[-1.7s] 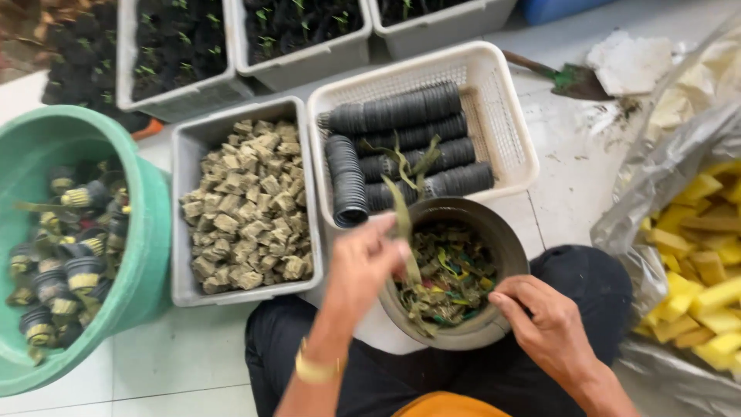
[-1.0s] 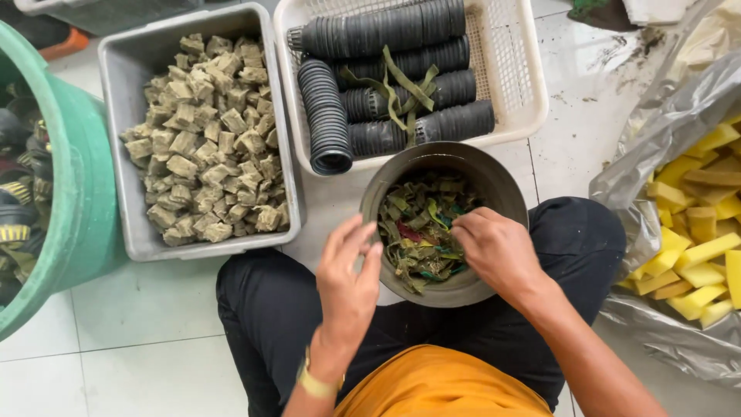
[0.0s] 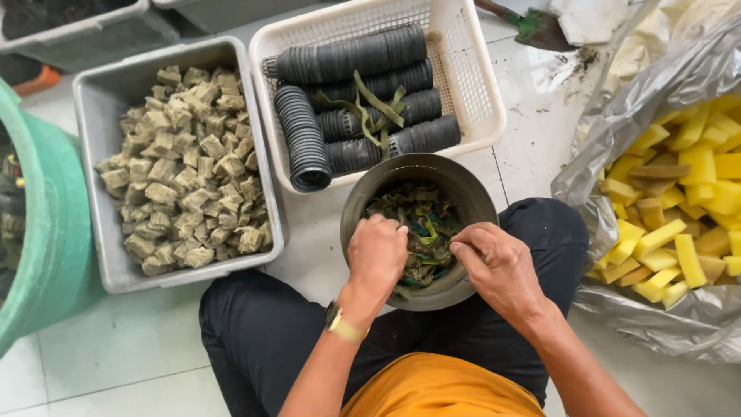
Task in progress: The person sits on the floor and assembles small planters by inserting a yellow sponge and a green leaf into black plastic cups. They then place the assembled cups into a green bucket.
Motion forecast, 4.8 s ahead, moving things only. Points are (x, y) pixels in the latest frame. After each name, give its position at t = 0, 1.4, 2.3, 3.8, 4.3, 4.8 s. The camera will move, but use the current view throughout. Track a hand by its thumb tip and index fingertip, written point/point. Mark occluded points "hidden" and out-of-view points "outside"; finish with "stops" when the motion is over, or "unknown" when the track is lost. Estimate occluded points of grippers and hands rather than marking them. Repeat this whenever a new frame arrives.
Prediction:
dark olive leaf-like strip: hidden (442, 247) (434, 253) (434, 255) (434, 256) (424, 261)
left hand: (402, 234)/(397, 237) (415, 271)/(425, 263) (427, 272)/(433, 241) (425, 268)/(426, 257) (419, 264)/(426, 248) (412, 265)/(416, 257)
right hand: (456, 244)/(456, 239) (477, 217)/(470, 203) (436, 256)/(439, 229) (448, 257)/(446, 246) (454, 228)/(448, 226) (443, 245)/(439, 236)

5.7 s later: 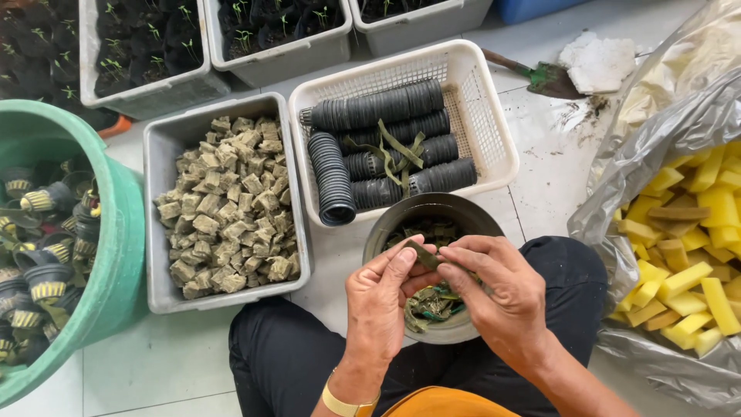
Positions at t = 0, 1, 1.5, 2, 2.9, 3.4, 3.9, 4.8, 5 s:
dark olive leaf-like strip: (426, 257) (436, 232) (467, 260) (445, 235) (421, 234) (424, 243) (426, 221) (418, 214) (418, 206)
left hand: (406, 251)/(421, 239) (414, 229)/(426, 218) (444, 249)/(459, 251) (429, 228)/(441, 222) (421, 236)/(429, 238) (437, 250)/(436, 244) (435, 232)/(433, 240) (411, 209)/(417, 202) (403, 194)/(409, 188)
right hand: (446, 268)/(449, 249) (454, 239)/(458, 231) (460, 233)/(456, 227) (482, 242)/(478, 226) (485, 235)/(481, 236) (450, 257)/(456, 251) (455, 243)/(450, 228) (449, 244)/(447, 237) (455, 240)/(453, 238)

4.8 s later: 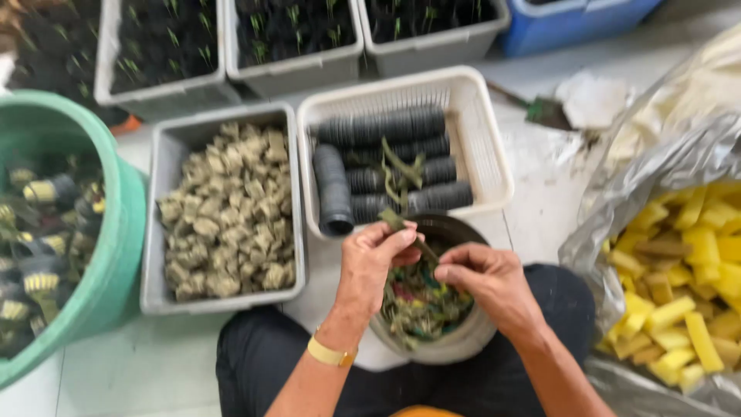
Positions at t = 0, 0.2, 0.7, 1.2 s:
dark olive leaf-like strip: (415, 237) (416, 230) (424, 209) (416, 194)
left hand: (409, 232)/(414, 226) (402, 217)/(407, 211) (388, 185)/(395, 185) (417, 190)/(420, 183)
right hand: (443, 268)/(442, 262) (449, 265)/(447, 262) (471, 237)/(463, 233) (431, 189)/(426, 173)

